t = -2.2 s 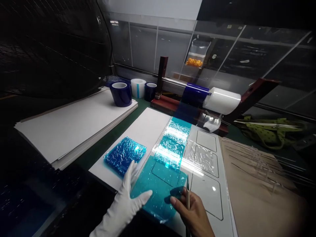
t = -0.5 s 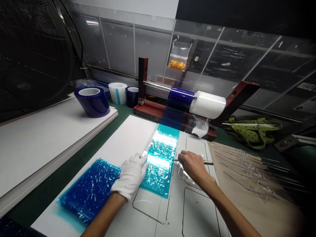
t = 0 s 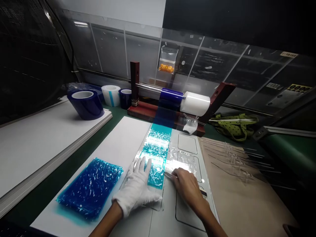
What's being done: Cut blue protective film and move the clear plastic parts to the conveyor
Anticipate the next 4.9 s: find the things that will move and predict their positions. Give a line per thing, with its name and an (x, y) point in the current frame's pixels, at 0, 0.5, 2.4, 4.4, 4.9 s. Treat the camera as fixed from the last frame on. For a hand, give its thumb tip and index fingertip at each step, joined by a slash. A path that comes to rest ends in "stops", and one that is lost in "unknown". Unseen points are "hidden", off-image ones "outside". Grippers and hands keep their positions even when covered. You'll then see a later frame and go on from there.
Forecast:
craft knife: (189, 185) (194, 208) (212, 202) outside outside
blue film-covered plastic panel: (152, 170) (160, 171) (91, 192) (117, 168) (117, 168)
left hand: (161, 200)/(151, 159) (165, 183)/(166, 161) (121, 167)/(112, 146) unknown
right hand: (176, 176)/(173, 179) (176, 173)/(176, 186) (212, 201)/(210, 200) outside unknown

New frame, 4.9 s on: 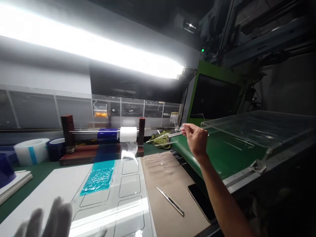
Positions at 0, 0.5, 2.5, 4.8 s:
clear plastic panel: (170, 136) (112, 81) outside hidden
clear plastic panel: (210, 130) (178, 93) outside (175, 181)
right hand: (184, 125)/(181, 128) (155, 102)/(153, 95) outside/(136, 198) (174, 193)/(180, 173)

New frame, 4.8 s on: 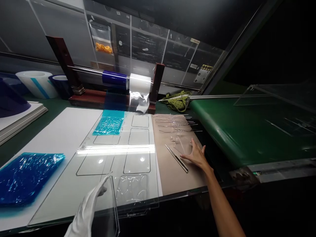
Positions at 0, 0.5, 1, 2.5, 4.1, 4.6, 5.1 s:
craft knife: (177, 158) (171, 152) (163, 187) (176, 211) (176, 163) stops
clear plastic panel: hidden hidden hidden (124, 235) outside outside outside
right hand: (181, 154)/(192, 138) (172, 150)/(171, 151) (161, 189)/(154, 194) (163, 227)/(169, 224) unknown

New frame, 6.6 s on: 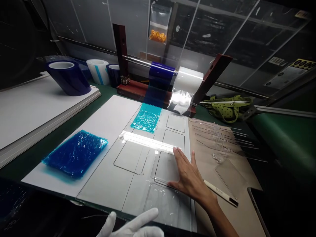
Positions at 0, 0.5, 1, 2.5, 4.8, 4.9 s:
craft knife: (220, 193) (220, 193) (220, 193) (220, 193) (219, 186) (221, 189)
clear plastic panel: (231, 176) (240, 186) (251, 194) (165, 219) (145, 230) outside
right hand: (172, 180)/(175, 148) (228, 163)/(232, 164) (265, 207)/(249, 199) outside (218, 183)/(215, 186) (225, 193)/(214, 189)

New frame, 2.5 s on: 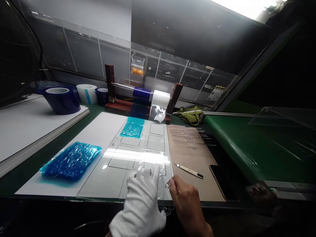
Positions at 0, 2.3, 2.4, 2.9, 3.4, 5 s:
craft knife: (189, 171) (189, 166) (189, 166) (179, 185) (161, 221) (191, 208)
clear plastic panel: (153, 192) (154, 200) (155, 202) (148, 214) (151, 216) (154, 210)
left hand: (160, 206)/(158, 172) (156, 225)/(152, 179) (154, 230)/(150, 177) outside/(149, 183) outside/(155, 186) (151, 236)/(153, 176)
right hand: (171, 182)/(168, 193) (187, 163)/(186, 166) (189, 165)/(184, 167) outside/(154, 222) outside (176, 223)/(182, 205)

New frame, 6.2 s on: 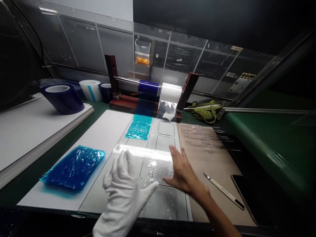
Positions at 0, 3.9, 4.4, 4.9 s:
craft knife: (224, 192) (209, 180) (165, 180) (212, 195)
clear plastic panel: (165, 165) (166, 146) stops
blue protective film strip from roll: (139, 127) (130, 153) stops
left hand: (155, 179)/(127, 153) (129, 192)/(131, 190) (146, 196)/(143, 186) (145, 224)/(150, 204)
right hand: (164, 176)/(169, 146) (208, 179)/(204, 181) (156, 177)/(155, 182) (196, 188)/(196, 194)

